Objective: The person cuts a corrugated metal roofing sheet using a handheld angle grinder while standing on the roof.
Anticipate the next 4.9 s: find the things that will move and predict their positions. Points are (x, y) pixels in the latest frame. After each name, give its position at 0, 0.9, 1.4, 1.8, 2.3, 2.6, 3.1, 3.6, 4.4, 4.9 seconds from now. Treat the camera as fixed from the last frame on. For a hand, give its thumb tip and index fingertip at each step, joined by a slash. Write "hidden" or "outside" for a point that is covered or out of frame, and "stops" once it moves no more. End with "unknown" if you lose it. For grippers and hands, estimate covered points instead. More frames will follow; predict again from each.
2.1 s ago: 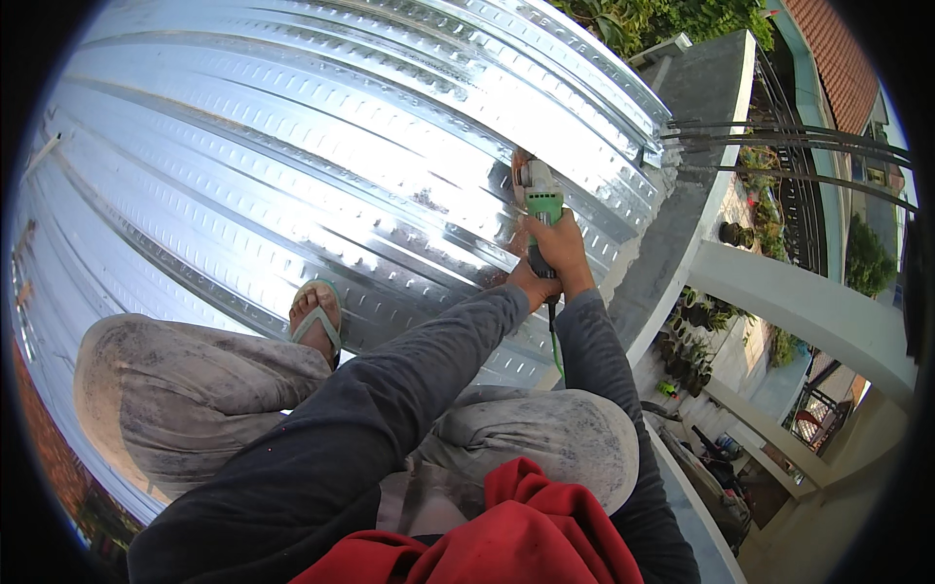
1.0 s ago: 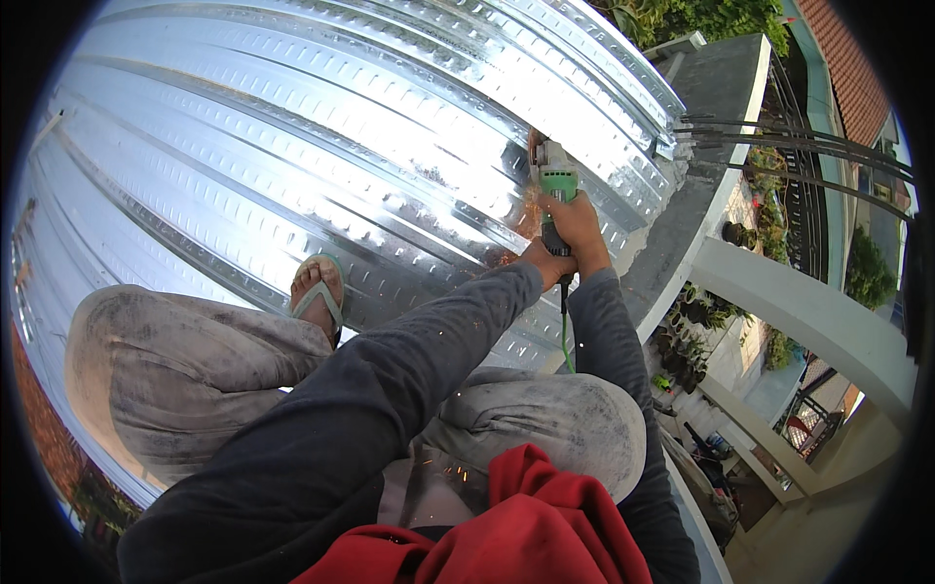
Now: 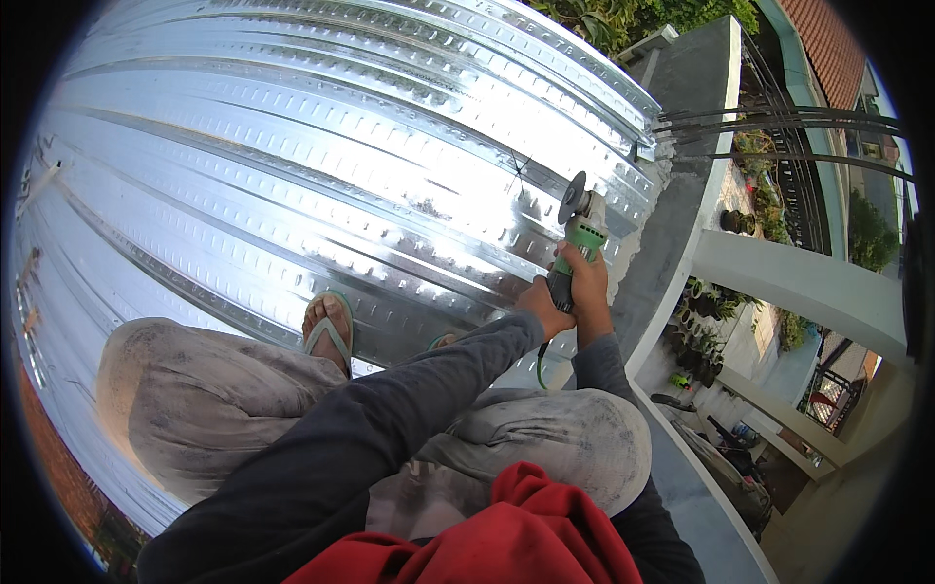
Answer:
green angle grinder: (581, 239) (525, 238) (511, 213) stops
left hand: (578, 319)/(549, 290) (488, 301)/(464, 251) (475, 278)/(451, 235) stops
right hand: (567, 245)/(571, 242) (518, 230)/(503, 233) (501, 212)/(488, 213) stops

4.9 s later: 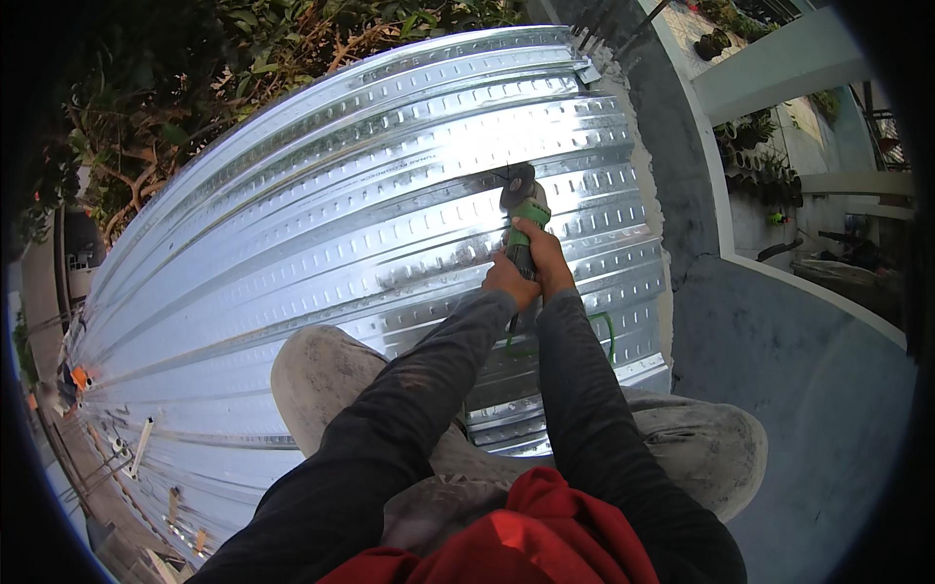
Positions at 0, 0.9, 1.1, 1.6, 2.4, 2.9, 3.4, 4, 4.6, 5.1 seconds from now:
green angle grinder: (526, 215) (524, 215) (522, 217) (524, 218) (561, 210) (543, 215) stops
left hand: (539, 284)/(501, 262) (537, 286)/(499, 264) (536, 286)/(497, 264) (534, 288)/(495, 260) (597, 276)/(554, 267) (568, 283)/(529, 268) stops
right hand: (517, 221)/(512, 229) (512, 221)/(509, 231) (512, 221)/(508, 232) (515, 222)/(511, 230) (551, 220)/(552, 225) (534, 224)/(535, 227) stops

